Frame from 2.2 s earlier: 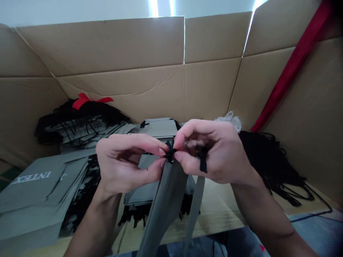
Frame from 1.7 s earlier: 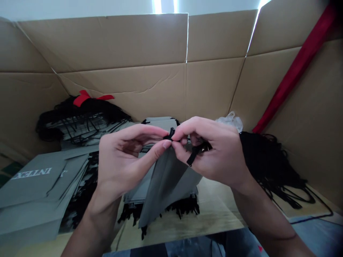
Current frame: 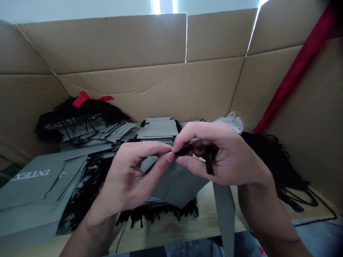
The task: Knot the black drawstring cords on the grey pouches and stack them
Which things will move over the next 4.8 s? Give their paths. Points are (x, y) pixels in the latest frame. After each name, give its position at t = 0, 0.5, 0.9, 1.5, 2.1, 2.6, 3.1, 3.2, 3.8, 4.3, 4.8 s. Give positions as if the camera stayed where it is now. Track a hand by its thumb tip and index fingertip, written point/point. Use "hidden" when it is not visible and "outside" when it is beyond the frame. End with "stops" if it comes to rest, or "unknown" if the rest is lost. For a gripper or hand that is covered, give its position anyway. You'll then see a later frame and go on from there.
grey INTEX drawstring pouch: (176, 183) (180, 193) (167, 190) (165, 186) (170, 191) (167, 193) (161, 217) (159, 218) (172, 189) (177, 190) (178, 188)
grey drawstring pouch: (225, 214) (224, 213) (203, 197) (199, 194) (205, 201) (200, 199) (192, 211) (193, 212) (209, 215) (218, 215) (211, 215)
left hand: (174, 159)/(184, 155) (172, 163)/(182, 160) (172, 148)/(172, 134) (170, 153)/(172, 144) (162, 165)/(168, 165) (168, 163)/(169, 166) (166, 158)/(163, 161) (165, 155)/(164, 157) (174, 158)/(181, 161) (175, 166)/(179, 165) (174, 161)/(174, 168)
right hand: (182, 161)/(176, 156) (179, 163)/(181, 152) (175, 149)/(184, 131) (180, 147)/(176, 148) (178, 159)/(175, 159) (179, 156)/(177, 157) (174, 154)/(176, 153) (173, 152)/(175, 150) (171, 165)/(171, 152) (171, 178)/(181, 159) (170, 176)/(177, 155)

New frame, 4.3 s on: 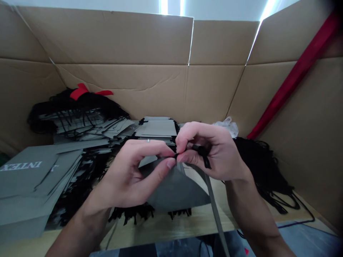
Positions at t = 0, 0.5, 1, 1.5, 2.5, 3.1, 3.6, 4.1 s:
grey INTEX drawstring pouch: (177, 187) (177, 185) (183, 200) (187, 204) (179, 209) (175, 223) (157, 217) (175, 212)
grey drawstring pouch: (215, 211) (208, 210) (220, 211) (217, 203) (213, 204) (194, 198) (215, 188) (210, 201)
left hand: (175, 165)/(180, 164) (174, 160)/(174, 167) (175, 169)/(169, 183) (170, 164)/(170, 175) (177, 159)/(173, 175) (178, 166)/(171, 181) (173, 144)/(177, 156) (173, 142)/(172, 161)
right hand: (172, 175)/(182, 158) (171, 173)/(178, 154) (173, 172)/(178, 161) (178, 156)/(178, 141) (178, 164)/(181, 162) (175, 152)/(176, 159) (206, 129)/(192, 139) (182, 146)/(184, 138)

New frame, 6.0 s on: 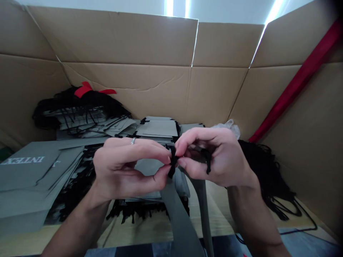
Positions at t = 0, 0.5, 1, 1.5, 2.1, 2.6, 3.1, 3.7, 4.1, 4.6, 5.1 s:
grey INTEX drawstring pouch: (181, 221) (169, 213) (160, 220) (183, 215) (187, 198) (179, 224) (184, 221) (177, 219) (173, 219) (190, 216) (186, 220)
grey drawstring pouch: (204, 211) (196, 173) (205, 203) (215, 205) (208, 189) (216, 206) (213, 204) (210, 201) (213, 201) (204, 193) (201, 195)
left hand: (170, 162)/(168, 165) (179, 159)/(179, 166) (180, 168)/(179, 179) (180, 171)/(176, 186) (183, 161)/(180, 171) (179, 175)/(175, 192) unknown
right hand: (177, 163)/(179, 158) (179, 162)/(181, 141) (174, 178)/(182, 167) (178, 181)/(182, 159) (180, 148)/(178, 152) (178, 162)/(181, 164) (178, 162)/(182, 160) (179, 148)/(180, 149) (181, 149)/(178, 145) (178, 153)/(183, 154) (175, 151)/(182, 152)

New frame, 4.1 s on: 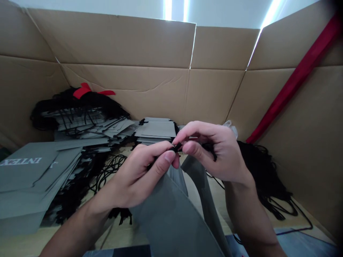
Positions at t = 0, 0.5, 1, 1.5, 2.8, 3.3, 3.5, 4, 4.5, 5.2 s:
grey INTEX drawstring pouch: (169, 218) (185, 214) (181, 219) (178, 216) (148, 215) (146, 205) (155, 192) (168, 173) (165, 182) (164, 182)
grey drawstring pouch: (208, 200) (199, 192) (197, 194) (192, 190) (188, 174) (210, 204) (198, 198) (197, 188) (199, 189) (196, 190)
left hand: (175, 154)/(175, 171) (183, 154)/(178, 172) (180, 157)/(175, 171) (174, 151)/(173, 164) (175, 148)/(162, 174) (140, 123)/(146, 158) unknown
right hand: (178, 149)/(175, 146) (174, 154)/(180, 154) (171, 151)/(179, 152) (167, 145)/(176, 147) (194, 150)/(190, 148) (175, 163)/(172, 140) (164, 180)/(158, 158) (173, 155)/(175, 150) (179, 144)/(187, 138) (182, 148)/(180, 145)

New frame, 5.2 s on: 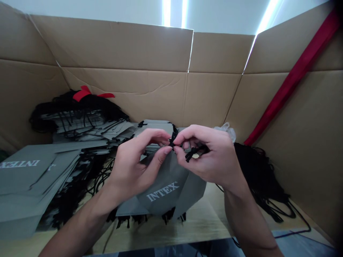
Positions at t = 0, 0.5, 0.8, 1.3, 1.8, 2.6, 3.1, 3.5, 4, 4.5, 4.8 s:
grey INTEX drawstring pouch: (161, 184) (161, 195) (160, 198) (162, 196) (166, 207) (161, 202) (162, 200) (166, 193) (163, 194) (160, 198) (162, 195)
grey drawstring pouch: (192, 191) (193, 202) (191, 204) (190, 201) (200, 215) (207, 213) (206, 216) (211, 220) (204, 210) (198, 214) (203, 216)
left hand: (169, 149)/(172, 142) (161, 164)/(170, 164) (161, 163)/(164, 161) (165, 162)/(166, 163) (161, 160)/(162, 162) (174, 161)/(178, 168) (171, 166)/(171, 180) (169, 167)/(175, 169) (172, 161)/(173, 155) (170, 161)/(166, 172) (173, 160)/(172, 164)
right hand: (179, 150)/(177, 147) (178, 163)/(171, 159) (176, 162)/(172, 158) (179, 162)/(172, 158) (174, 166)/(174, 157) (177, 165)/(174, 155) (174, 168)/(175, 164) (166, 185)/(173, 159) (170, 160)/(181, 152) (173, 153)/(181, 156) (168, 172)/(173, 152)

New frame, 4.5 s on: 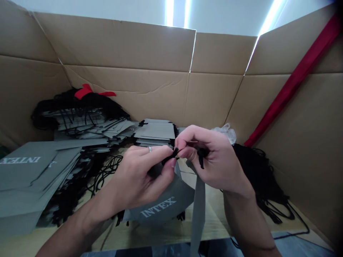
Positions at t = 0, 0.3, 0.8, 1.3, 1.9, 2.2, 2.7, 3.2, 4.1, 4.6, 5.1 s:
grey INTEX drawstring pouch: (161, 196) (162, 193) (165, 192) (173, 214) (175, 215) (178, 221) (163, 205) (162, 206) (156, 188) (158, 182) (164, 150)
grey drawstring pouch: (198, 213) (203, 215) (208, 214) (228, 220) (217, 208) (226, 217) (198, 204) (195, 205) (187, 180) (192, 185) (199, 182)
left hand: (170, 159)/(166, 170) (174, 159)/(173, 163) (172, 163)/(174, 170) (174, 177)/(166, 192) (176, 169)/(174, 185) (175, 174)/(164, 193) (173, 152)/(174, 153) (175, 154)/(178, 149) (169, 151)/(169, 151) (168, 149)/(169, 149) (159, 156)/(155, 159)
right hand: (174, 152)/(182, 155) (169, 171)/(174, 151) (169, 180)/(175, 158) (175, 177)/(182, 167) (173, 176)/(177, 166) (175, 169)/(177, 166) (173, 154)/(182, 144) (175, 150)/(178, 146) (180, 150)/(188, 142) (179, 149)/(185, 142) (186, 143)/(188, 145)

